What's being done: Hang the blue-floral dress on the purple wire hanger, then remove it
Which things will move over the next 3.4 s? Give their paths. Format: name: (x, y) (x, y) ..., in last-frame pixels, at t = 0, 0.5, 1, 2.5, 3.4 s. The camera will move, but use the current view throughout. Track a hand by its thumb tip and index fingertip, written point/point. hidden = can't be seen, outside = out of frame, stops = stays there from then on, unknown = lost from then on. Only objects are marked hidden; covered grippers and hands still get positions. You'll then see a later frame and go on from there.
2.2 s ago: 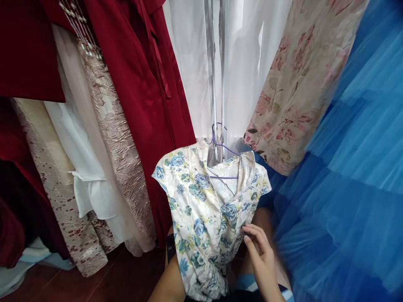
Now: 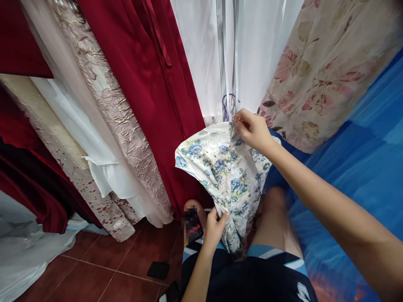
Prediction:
blue-floral white dress: (231, 180) (233, 176) (235, 168) (259, 192) (235, 173)
left hand: (228, 211)/(224, 203) (230, 136)/(236, 132) (196, 122)/(199, 122) (240, 185)/(240, 188) (192, 134)/(196, 128)
right hand: (239, 125)/(235, 124) (238, 136)/(245, 135) (238, 154)/(247, 154) (267, 140)/(269, 139) (253, 139)/(251, 143)

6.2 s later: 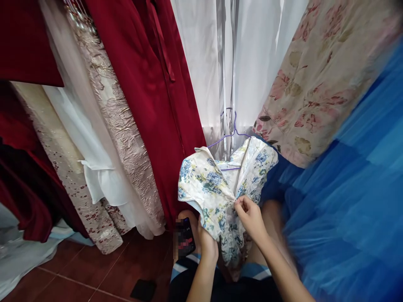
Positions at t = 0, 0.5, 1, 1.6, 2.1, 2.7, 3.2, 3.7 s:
blue-floral white dress: (225, 197) (238, 188) (231, 191) (236, 197) (238, 182) (248, 195) (239, 224) (248, 233)
left hand: (199, 217)/(200, 215) (232, 216)/(232, 216) (232, 225)/(233, 231) (234, 157)/(236, 147) (202, 131)/(206, 134) (208, 176)/(210, 179) (243, 184)/(245, 188) (231, 215)/(231, 212)
right hand: (235, 203)/(236, 208) (235, 217)/(235, 221) (241, 162)/(241, 164) (245, 153)/(244, 156) (238, 169)/(239, 173) (263, 187)/(264, 190) (245, 213)/(241, 210) unknown

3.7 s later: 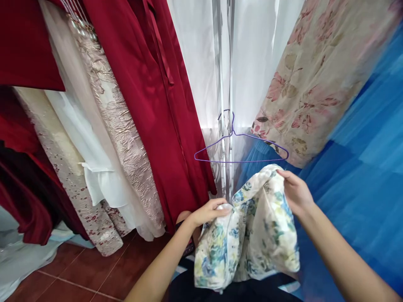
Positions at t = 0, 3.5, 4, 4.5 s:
blue-floral white dress: (247, 233) hidden (215, 201) (216, 203)

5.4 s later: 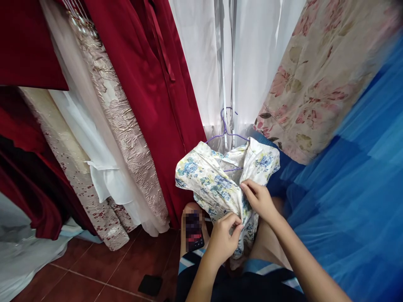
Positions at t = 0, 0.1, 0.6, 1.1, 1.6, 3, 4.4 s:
blue-floral white dress: (227, 191) (227, 191) (227, 190) (229, 186) (233, 182) (254, 236) (225, 192)
left hand: (240, 225)/(241, 230) (240, 228)/(241, 232) (238, 226)/(243, 231) (235, 146)/(237, 149) (178, 154)/(180, 156) (250, 203)/(255, 194) (183, 160)/(185, 164)
right hand: (242, 186)/(242, 192) (239, 172)/(239, 178) (241, 143)/(243, 152) (237, 152)/(240, 157) (242, 182)/(246, 187) (254, 210)/(252, 209) (255, 146)/(249, 144)

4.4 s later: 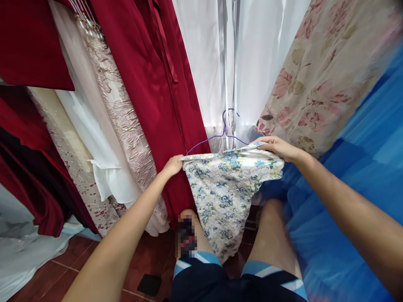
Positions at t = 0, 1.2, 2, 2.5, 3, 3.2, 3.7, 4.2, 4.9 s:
blue-floral white dress: (225, 193) (228, 191) (230, 207) (238, 195) (239, 196) (239, 202) (229, 200) (229, 199) (233, 198)
purple wire hanger: (225, 141) (203, 147) (240, 148) (235, 143) (242, 145) (237, 153) stops
left hand: (184, 161)/(186, 164) (190, 158)/(193, 159) unknown
right hand: (257, 148)/(251, 145) (252, 148)/(252, 155) (286, 166)/(280, 173) (283, 150)/(281, 153) (290, 159)/(288, 160) (289, 168)/(286, 167) (224, 219)/(225, 220) (231, 227)/(235, 233) (235, 230)/(238, 241)

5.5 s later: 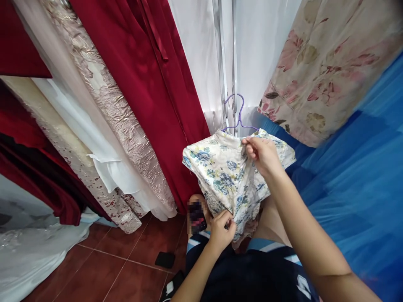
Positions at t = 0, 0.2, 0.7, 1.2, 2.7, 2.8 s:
blue-floral white dress: (234, 178) (237, 177) (236, 177) (233, 172) (238, 197) (237, 195)
left hand: (231, 221)/(234, 225) (228, 197)/(231, 191) (241, 143)/(243, 146) (178, 135)/(179, 137) (196, 178)/(198, 175) (195, 174)/(196, 170)
right hand: (245, 139)/(243, 146) (243, 153)/(241, 159) (242, 153)/(244, 159) (241, 176)/(245, 182) (268, 177)/(269, 174) (266, 176)/(267, 173)

